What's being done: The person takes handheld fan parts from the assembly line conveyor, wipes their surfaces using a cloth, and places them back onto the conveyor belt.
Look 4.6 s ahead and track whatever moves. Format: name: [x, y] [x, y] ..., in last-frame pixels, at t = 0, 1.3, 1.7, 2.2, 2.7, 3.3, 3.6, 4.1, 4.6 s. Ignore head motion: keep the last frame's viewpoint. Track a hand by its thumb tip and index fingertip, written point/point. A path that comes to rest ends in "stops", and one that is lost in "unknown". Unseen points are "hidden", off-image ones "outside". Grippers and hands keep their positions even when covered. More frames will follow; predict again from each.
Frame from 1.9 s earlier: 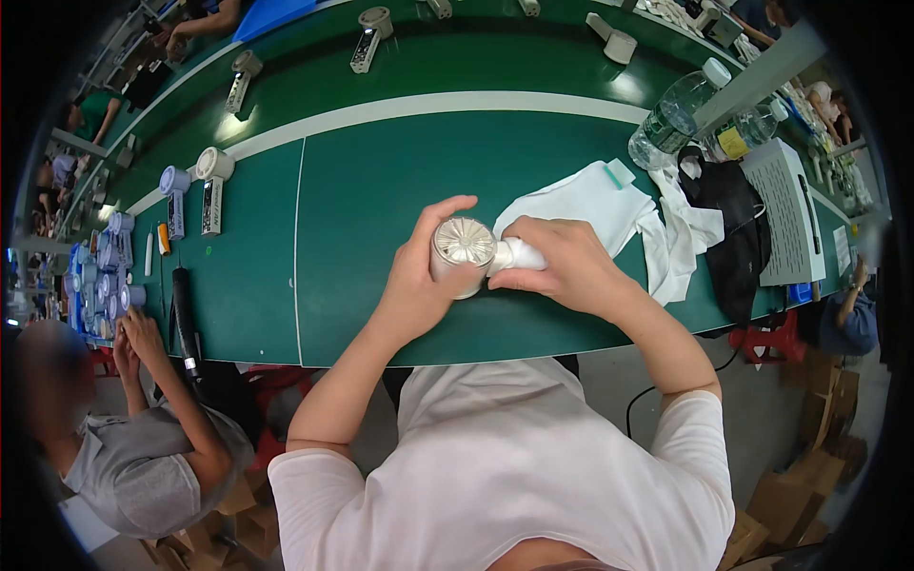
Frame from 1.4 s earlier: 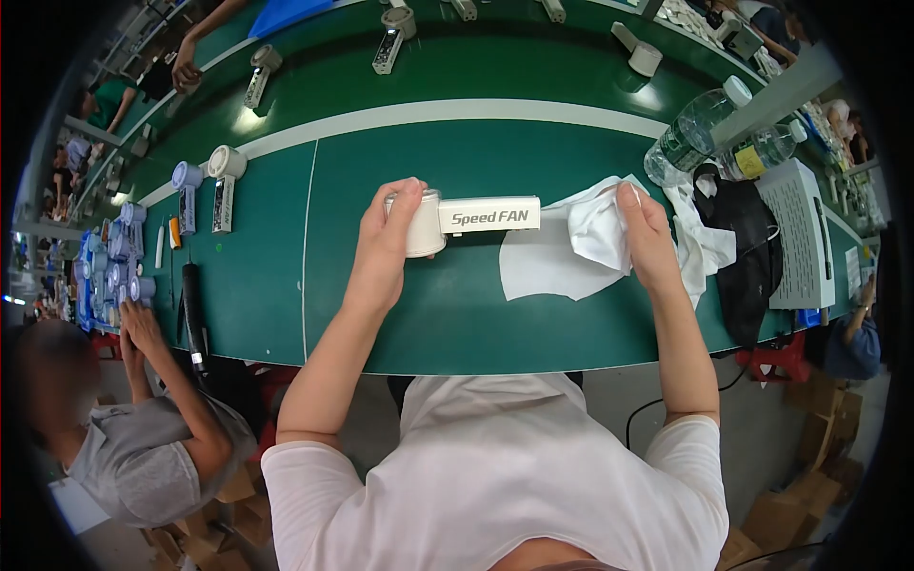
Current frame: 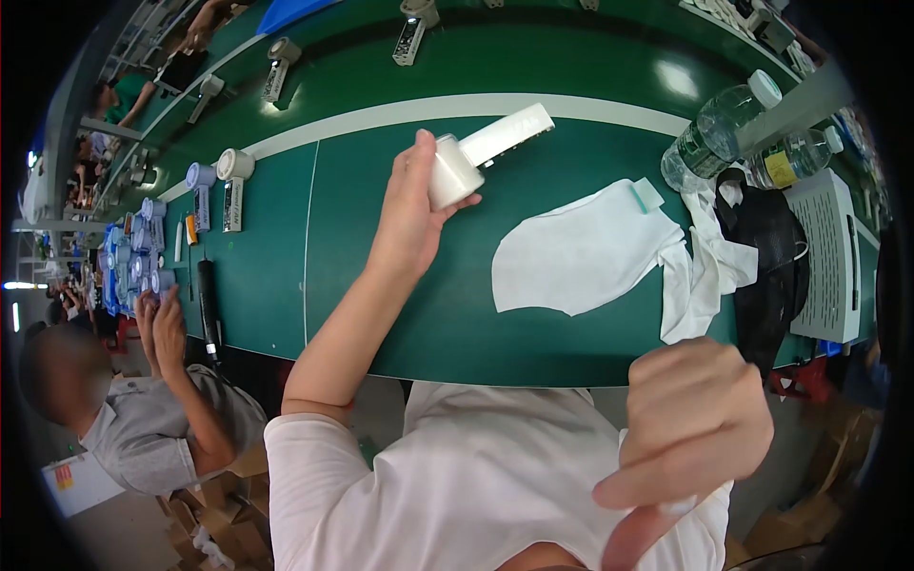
white handheld fan: [478, 154] [429, 99] [366, 30] [386, 42] stops
white handheld fan: [414, 29] [414, 29] [414, 29] [512, 43] [577, 207] [504, 274] [505, 281] [500, 275] [523, 322]
white wiping cloth: [680, 504] [577, 250] [560, 260] [578, 226] [578, 262] [522, 284] [532, 271] [569, 255] [578, 285]
left hand: [421, 132]/[451, 148] [367, 107]/[421, 109] [380, 39]/[350, 31] [498, 81]/[478, 69] [544, 284]/[535, 224] [470, 269]/[477, 250] [472, 278]/[475, 257] [470, 269]/[480, 255] [507, 365]/[496, 298]
right hand: [609, 548]/[609, 446] [602, 245]/[594, 224] [583, 245]/[569, 229] [618, 209]/[592, 188] [558, 244]/[558, 207] [545, 308]/[531, 259] [538, 318]/[524, 269] [558, 297]/[555, 251] [571, 336]/[559, 286]

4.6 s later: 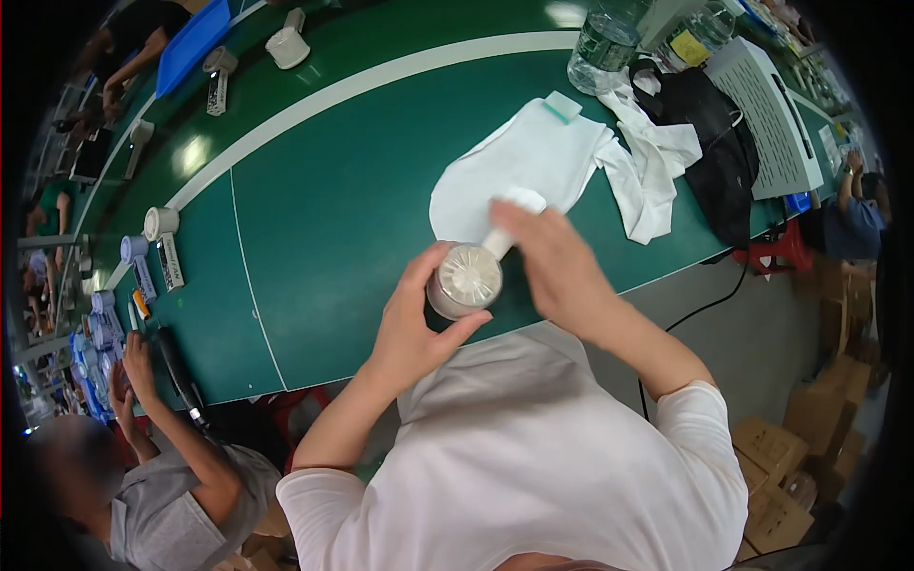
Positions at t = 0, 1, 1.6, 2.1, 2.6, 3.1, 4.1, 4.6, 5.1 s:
white handheld fan: [480, 261] [445, 272] [428, 266] [430, 264] [338, 266] [356, 261] [298, 126] [297, 3] [314, 3]
white handheld fan: [219, 79] [219, 79] [219, 79] [219, 79] [219, 79] [219, 79] [219, 79] [219, 79] [271, 29]
white wiping cloth: [521, 204] [557, 192] [429, 238] [498, 188] [515, 139] [446, 252] [481, 137] [472, 134] [469, 132]
left hand: [479, 312]/[441, 242] [429, 308]/[459, 318] [416, 312]/[451, 301] [410, 309]/[414, 277] [327, 274]/[334, 218] [327, 241]/[351, 204] [296, 155]/[305, 139] [315, 19]/[294, 13] [292, 61]/[278, 69]
right hand: [535, 260]/[502, 209] [565, 180]/[553, 149] [489, 263]/[437, 236] [520, 181]/[488, 155] [540, 114]/[512, 99] [422, 261]/[434, 243] [499, 99]/[477, 131] [495, 99]/[469, 131] [477, 116]/[460, 97]

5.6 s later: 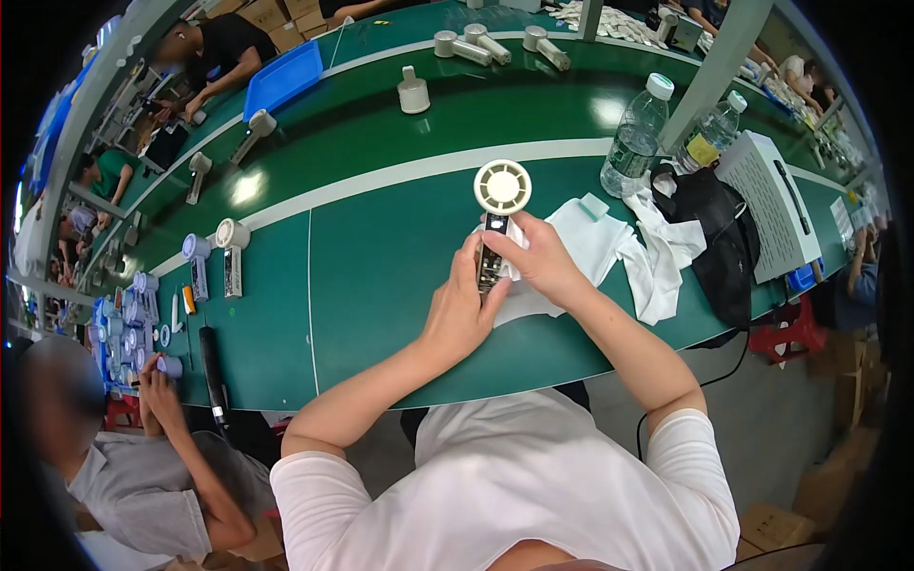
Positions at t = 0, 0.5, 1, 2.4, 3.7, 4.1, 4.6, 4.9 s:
white handheld fan: [497, 218] [452, 300] [421, 295] [437, 323] [458, 305] [468, 300] [505, 264] [513, 249]
white wiping cloth: [511, 254] [493, 303] [506, 285] [478, 322] [531, 285] [493, 320] [524, 289] [542, 271]
left hand: [496, 278]/[474, 232] [458, 278]/[457, 255] [411, 288]/[406, 262] [454, 300]/[439, 258] [474, 345]/[470, 332] [469, 338]/[489, 340] [488, 326]/[511, 325] [495, 318]/[517, 318]
right hand: [489, 235]/[484, 222] [490, 313]/[477, 269] [517, 288]/[512, 249] [471, 342]/[490, 317] [534, 261]/[511, 238] [502, 297]/[474, 279] [522, 252]/[504, 247] [544, 229]/[526, 228]

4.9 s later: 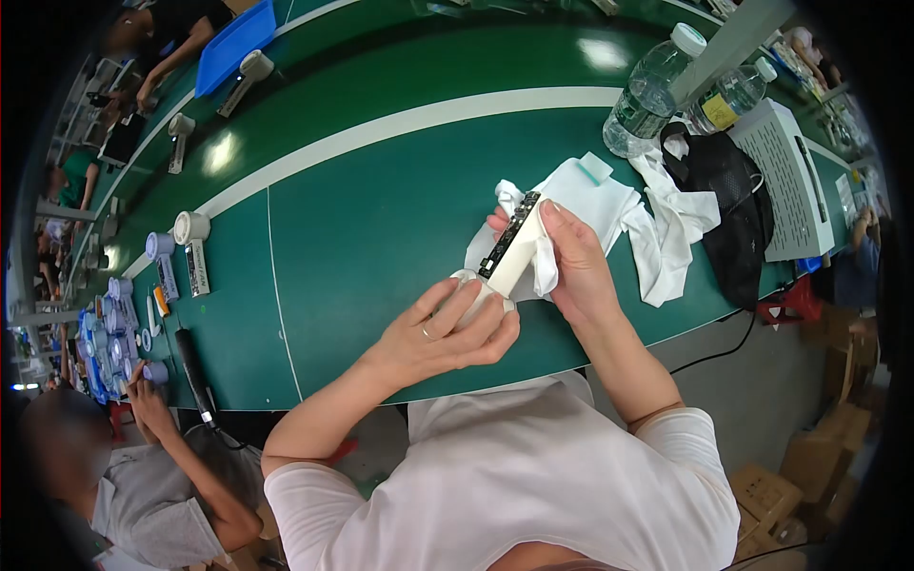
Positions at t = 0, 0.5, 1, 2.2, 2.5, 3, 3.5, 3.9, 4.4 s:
white handheld fan: [501, 263] [489, 238] [352, 34] [322, 73] [322, 73] [322, 73] [322, 73] [322, 73] hidden
white wiping cloth: [537, 257] [577, 217] [546, 224] [494, 247] [503, 229] [481, 228] [492, 229] [443, 209] [397, 188]
clear plastic bottle with green label: [648, 96] [648, 96] [648, 96] [648, 96] [648, 96] [648, 96] [648, 96] [648, 96] [510, 170]
left hand: [481, 311]/[507, 316] [473, 287]/[495, 266] [379, 50]/[335, 41] [429, 209]/[472, 205] [437, 214]/[451, 207] [453, 241]/[448, 178] [472, 246]/[462, 216] [425, 206]/[429, 193] [387, 186]/[385, 179]
right hand: [540, 207]/[516, 203] [599, 180]/[559, 176] [590, 171]/[527, 165] [514, 238]/[512, 222] [532, 201]/[533, 187] [515, 182]/[505, 154] [523, 186]/[508, 168] [639, 94]/[706, 82] [543, 205]/[520, 130]

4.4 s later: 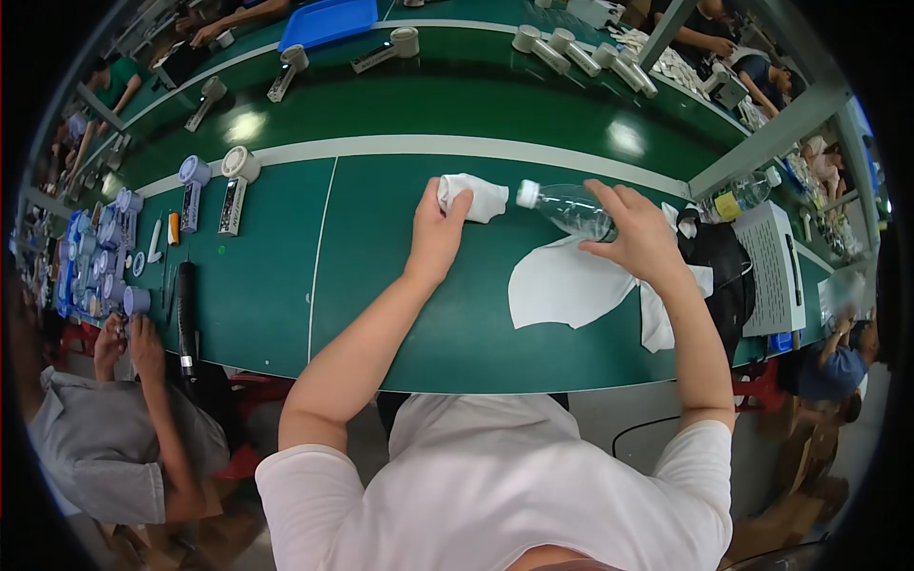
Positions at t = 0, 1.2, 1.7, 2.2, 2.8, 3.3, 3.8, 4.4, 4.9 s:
white handheld fan: [390, 50] [390, 50] [390, 50] [390, 50] [526, 63] [632, 221] [558, 269] [544, 262] [553, 302]
white wiping cloth: [474, 197] [478, 203] [531, 237] [548, 254] [563, 235] [559, 236] [546, 238] [575, 230] [553, 317]
clear plastic bottle with green label: [574, 210] [687, 159] [674, 177] stops
left hand: [469, 191]/[464, 186] [459, 190]/[464, 182] [514, 211]/[521, 211] [436, 97]/[428, 82] [494, 112]/[478, 105] [543, 274]/[532, 230] [500, 238]/[498, 222] [486, 253]/[476, 220] [504, 315]/[509, 258]
right hand: [591, 244]/[593, 181] [668, 159]/[695, 143] [645, 223]/[667, 183] [573, 242]/[547, 227] [582, 229]/[567, 214] [568, 239]/[570, 213] [524, 293]/[538, 236] [555, 278]/[571, 225] [537, 321]/[523, 294]

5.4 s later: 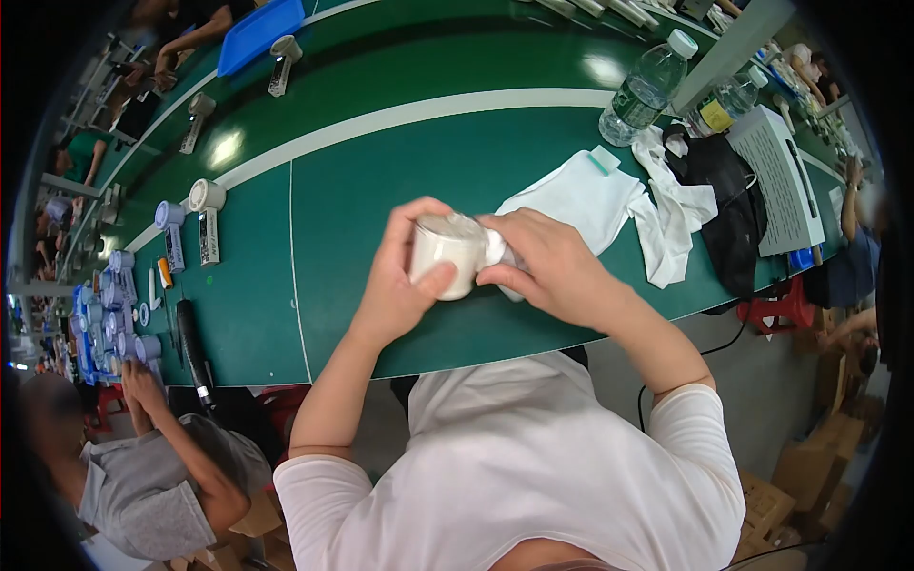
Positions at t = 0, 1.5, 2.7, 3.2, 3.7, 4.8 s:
white handheld fan: [464, 256] [462, 233] outside [426, 15] stops
white handheld fan: [283, 64] [283, 64] [283, 64] [283, 64] [283, 64] [325, 39]
white wiping cloth: [498, 257] [530, 178] [538, 197] [535, 227] [528, 228] [431, 182]
left hand: [452, 265]/[446, 213] [437, 272]/[463, 271] [482, 21]/[448, 1] [284, 187]/[247, 177] [268, 291]/[252, 284] [345, 54]/[331, 61]
right hand: [488, 281]/[485, 231] [555, 169]/[524, 160] [555, 194]/[539, 184] [552, 204]/[538, 194] [546, 199]/[535, 187] [456, 155]/[434, 158]

